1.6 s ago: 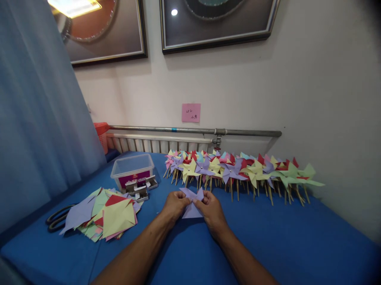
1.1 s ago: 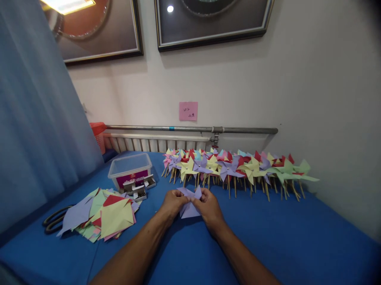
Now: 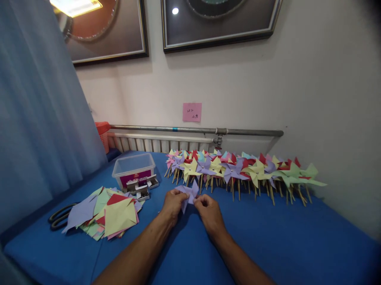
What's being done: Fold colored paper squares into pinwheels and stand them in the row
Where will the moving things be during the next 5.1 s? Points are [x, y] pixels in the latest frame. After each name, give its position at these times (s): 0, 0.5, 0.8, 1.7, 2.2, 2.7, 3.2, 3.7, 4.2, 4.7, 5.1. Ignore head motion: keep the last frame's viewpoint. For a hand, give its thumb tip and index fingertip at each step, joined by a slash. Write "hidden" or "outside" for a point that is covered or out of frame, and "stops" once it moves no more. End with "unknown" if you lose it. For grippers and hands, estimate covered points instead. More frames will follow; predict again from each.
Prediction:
purple paper pinwheel: [190, 195] [191, 196] [191, 196] [195, 201] [202, 196] [200, 197] stops
left hand: [189, 195]/[186, 196] [191, 195]/[185, 198] [190, 195]/[185, 197] [197, 201]/[191, 203] [168, 187]/[169, 190] [142, 189]/[144, 191] [144, 193]/[145, 193] [146, 186]/[146, 189] [164, 196]/[164, 202] [166, 202]/[168, 204] [170, 204]/[172, 205]
right hand: [194, 197]/[196, 205] [194, 199]/[196, 205] [195, 196]/[199, 201] [195, 198]/[197, 192] [202, 194]/[203, 190] stops

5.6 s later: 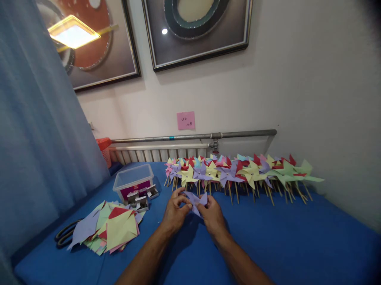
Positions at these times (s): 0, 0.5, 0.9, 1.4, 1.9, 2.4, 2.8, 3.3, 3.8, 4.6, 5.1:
purple paper pinwheel: [196, 203] [195, 203] [193, 204] [193, 203] [193, 203] [192, 203] [192, 203] [192, 204] [192, 205] [189, 207] [189, 209]
right hand: [195, 202]/[198, 197] [193, 202]/[196, 197] [192, 203]/[196, 198] [193, 203]/[196, 197] [192, 203]/[195, 197] [191, 203]/[194, 198] [191, 204]/[194, 198] [191, 204]/[194, 199] [190, 204]/[193, 198] [187, 206]/[191, 201] [187, 208]/[191, 202]

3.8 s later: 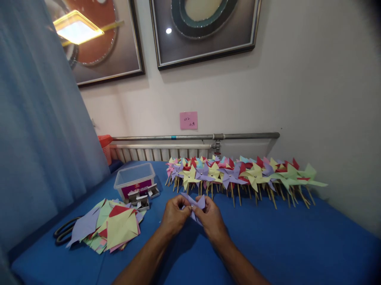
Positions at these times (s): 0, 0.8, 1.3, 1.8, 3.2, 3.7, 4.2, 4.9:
purple paper pinwheel: [195, 206] [191, 207] [191, 210] [190, 210] [190, 216] [190, 216] [190, 213] [209, 200]
right hand: [192, 205]/[196, 199] [189, 207]/[193, 202] [189, 208]/[193, 203] [189, 209]/[188, 203] [189, 215]/[187, 212] [189, 215]/[188, 212] [188, 211]/[188, 208] [209, 199]/[210, 198]

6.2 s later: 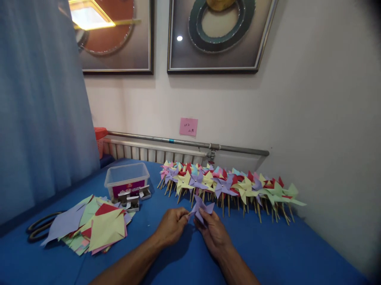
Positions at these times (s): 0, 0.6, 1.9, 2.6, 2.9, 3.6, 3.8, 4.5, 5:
purple paper pinwheel: [201, 208] [201, 210] [203, 210] [201, 211] [201, 209] [185, 192] [187, 191] [190, 188] [191, 188]
thin wooden stick: [189, 215] [190, 216] [191, 218] [193, 223] [193, 222] [185, 209] [186, 208] [187, 204] [188, 205]
left hand: [188, 215]/[191, 222] [189, 216]/[191, 225] [191, 220]/[190, 229] [190, 228]/[187, 233] [190, 227]/[186, 231] [191, 212]/[181, 217] [191, 215]/[185, 217] [189, 217]/[186, 217] [190, 216]/[188, 217]
right hand: [199, 208]/[201, 207] [199, 208]/[201, 207] [200, 208]/[202, 207] [200, 208]/[202, 205] [201, 207]/[202, 204] [185, 223]/[187, 227] stops

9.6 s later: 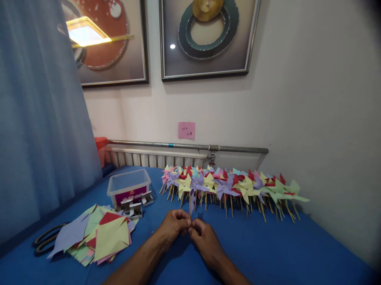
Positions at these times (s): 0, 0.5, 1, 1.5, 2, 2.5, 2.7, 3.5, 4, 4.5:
purple paper pinwheel: [193, 193] [192, 193] [186, 189] [187, 190] [185, 194] [185, 192] [185, 191] [185, 191] [187, 190] [199, 194]
left hand: [193, 221]/[188, 222] [194, 221]/[188, 222] [193, 216]/[188, 219] [192, 214]/[191, 218] [194, 216]/[193, 218] [194, 218]/[190, 220] [193, 218]/[191, 220] [195, 219]/[190, 222] [195, 218]/[189, 223] [195, 223]/[195, 230]
right hand: [188, 226]/[189, 233] [189, 226]/[193, 232] [189, 223]/[191, 224] [192, 219]/[192, 220] [191, 222]/[193, 228] [190, 223]/[193, 231] [190, 223]/[192, 231] [191, 224]/[192, 231] [191, 225]/[193, 232] [193, 218]/[194, 224]

